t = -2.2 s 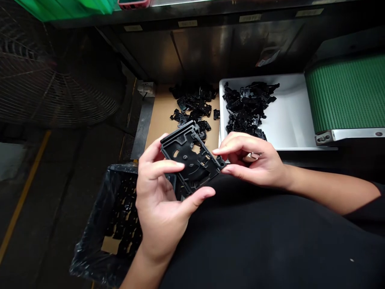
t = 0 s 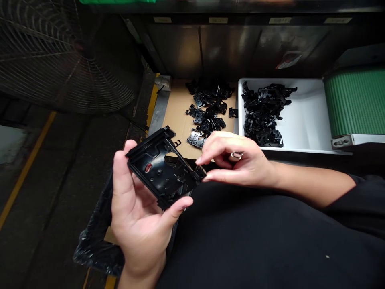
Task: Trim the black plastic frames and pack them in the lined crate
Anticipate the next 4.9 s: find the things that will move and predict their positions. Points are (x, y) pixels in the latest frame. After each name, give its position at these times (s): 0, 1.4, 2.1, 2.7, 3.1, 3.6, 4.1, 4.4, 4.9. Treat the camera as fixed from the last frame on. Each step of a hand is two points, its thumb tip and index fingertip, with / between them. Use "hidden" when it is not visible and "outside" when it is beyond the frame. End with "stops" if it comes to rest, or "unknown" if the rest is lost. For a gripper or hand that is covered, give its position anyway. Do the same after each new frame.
black plastic frame: (162, 169) (73, 234) (87, 254) (108, 202) (160, 171) (184, 147) (186, 146) (185, 148) (184, 153)
trimming knife with beige handle: (236, 156) (130, 223) (99, 238) (124, 202) (182, 165) (214, 144) (236, 139) (236, 139) (240, 141)
left hand: (191, 197)/(120, 157) (115, 254)/(26, 234) (94, 257)/(80, 248) (107, 219)/(110, 192) (154, 181)/(153, 157) (184, 163)/(168, 135) (194, 176)/(153, 126) (197, 178)/(152, 130) (196, 182)/(151, 135)
right hand: (205, 187)/(199, 169) (110, 246)/(94, 239) (93, 261)/(89, 237) (107, 220)/(115, 201) (163, 170)/(170, 163) (194, 156)/(197, 144) (209, 164)/(205, 150) (209, 168)/(205, 148) (212, 174)/(206, 155)

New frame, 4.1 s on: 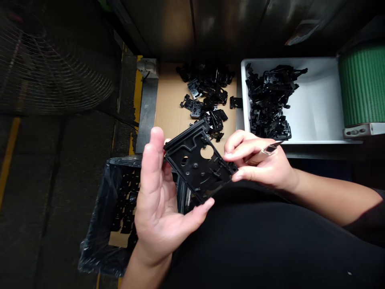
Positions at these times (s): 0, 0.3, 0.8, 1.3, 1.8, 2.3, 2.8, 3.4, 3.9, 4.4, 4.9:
black plastic frame: (198, 163) (199, 168) (201, 180) (198, 192) (187, 209) (157, 240) (102, 263) (121, 243) (108, 245) (93, 241) (189, 144)
trimming knife with beige handle: (268, 150) (272, 151) (281, 156) (285, 166) (281, 176) (254, 196) (161, 245) (150, 244) (143, 240) (116, 228) (240, 128)
left hand: (211, 199)/(149, 147) (217, 204)/(148, 153) (221, 216)/(148, 166) (212, 224)/(133, 200) unknown
right hand: (230, 183)/(225, 166) (233, 190)/(227, 165) (240, 202)/(232, 179) (243, 213)/(240, 187) (238, 223)/(232, 198) (214, 246)/(205, 224) (138, 284)/(126, 265) (147, 254)/(147, 250) (137, 250)/(143, 245) (103, 240)/(110, 219) (217, 144)/(211, 127)

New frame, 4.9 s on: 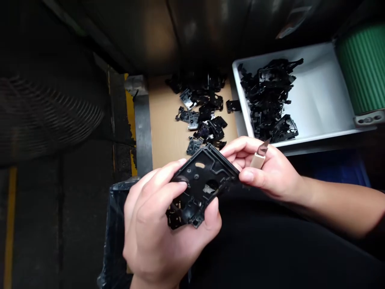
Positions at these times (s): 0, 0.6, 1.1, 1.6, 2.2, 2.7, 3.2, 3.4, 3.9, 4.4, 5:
black plastic frame: (200, 185) (254, 88) (265, 65) (237, 121) (168, 256) (176, 252) (187, 252) (197, 253) (199, 276) (198, 281) outside
trimming knife with beige handle: (259, 158) (310, 61) (322, 45) (309, 79) (255, 202) (259, 188) (283, 178) (292, 179) (294, 197) hidden outside
left hand: (210, 196)/(198, 185) (242, 120)/(247, 68) unknown
right hand: (235, 183)/(222, 157) (294, 76)/(271, 69) (308, 61)/(279, 60) (282, 100)/(257, 91) (225, 213)/(206, 191) (231, 204)/(210, 182) (250, 205)/(223, 181) (261, 207)/(229, 181) unknown

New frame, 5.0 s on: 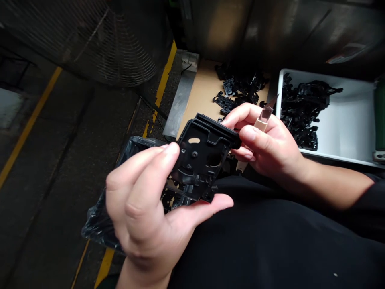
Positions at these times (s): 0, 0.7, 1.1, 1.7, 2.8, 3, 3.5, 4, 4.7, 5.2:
black plastic frame: (202, 159) (49, 261) (34, 272) (126, 222) hidden hidden hidden hidden hidden hidden
black plastic frame: hidden (224, 133) (224, 133) (224, 133) (224, 133) (221, 130) (239, 132) (294, 115) (315, 113) (336, 112)
trimming knife with beige handle: (260, 125) (110, 215) (84, 237) (138, 224) hidden hidden hidden (314, 130) (333, 123) (350, 117)
left hand: (227, 193)/(191, 143) outside outside/(2, 266) (131, 219)/(122, 216) (160, 192)/(159, 187) (196, 171)/(194, 168) (237, 135)/(230, 126) (290, 138)/(246, 101) (312, 142)/(266, 93) (327, 142)/(266, 87)
right hand: (238, 128)/(226, 131) (82, 215)/(108, 211) (57, 237)/(89, 229) (130, 237)/(134, 230) (221, 149)/(222, 143) (224, 141)/(226, 132) (240, 152)/(237, 126) (303, 130)/(294, 131) (318, 132)/(304, 138) (333, 136)/(319, 108)

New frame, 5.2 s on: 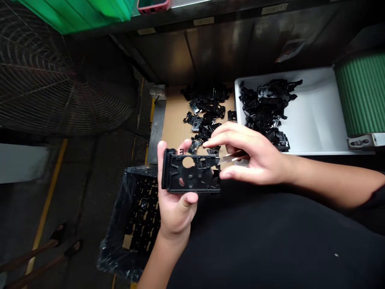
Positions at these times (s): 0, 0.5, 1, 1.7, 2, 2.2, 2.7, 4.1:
black plastic frame: (191, 173) (202, 165) (203, 168) (207, 143) (209, 142) (208, 143) (207, 148) (199, 171)
trimming knife with beige handle: (233, 157) (243, 159) (240, 138) (249, 134) (250, 132) (249, 132) (248, 138) (264, 157)
left hand: (196, 195)/(161, 145) (224, 194)/(165, 145) (219, 198)/(154, 156) (201, 157)/(187, 131) (199, 150)/(190, 133) (198, 150)/(190, 132) (198, 155)/(189, 135) (221, 202)/(148, 150)
right hand: (219, 179)/(207, 153) (221, 192)/(222, 168) (220, 168)/(204, 136) (220, 153)/(224, 142) (224, 151)/(228, 141) (222, 152)/(227, 141) (221, 157)/(226, 145) (236, 190)/(228, 175)

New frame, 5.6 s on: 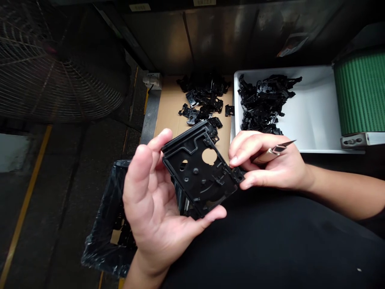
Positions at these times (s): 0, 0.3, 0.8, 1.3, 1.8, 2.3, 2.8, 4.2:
black plastic frame: (201, 169) (204, 170) (202, 172) (197, 181) (171, 196) (133, 220) (88, 253) (115, 244)
trimming knife with beige handle: (272, 152) (274, 153) (274, 154) (278, 164) (257, 183) (225, 204) (179, 229) (130, 243)
left hand: (221, 209)/(138, 133) (229, 209)/(149, 139) (220, 209)/(151, 145) (222, 221)/(137, 159) (201, 227)/(104, 183) (177, 244)/(49, 220) (154, 265)/outside (117, 240)/(112, 240)
right hand: (239, 191)/(233, 170) (242, 195)/(236, 170) (242, 198)/(236, 170) (244, 208)/(235, 180) (219, 228)/(214, 194) (180, 255)/(176, 223) outside/(132, 255) (125, 253)/(129, 248)

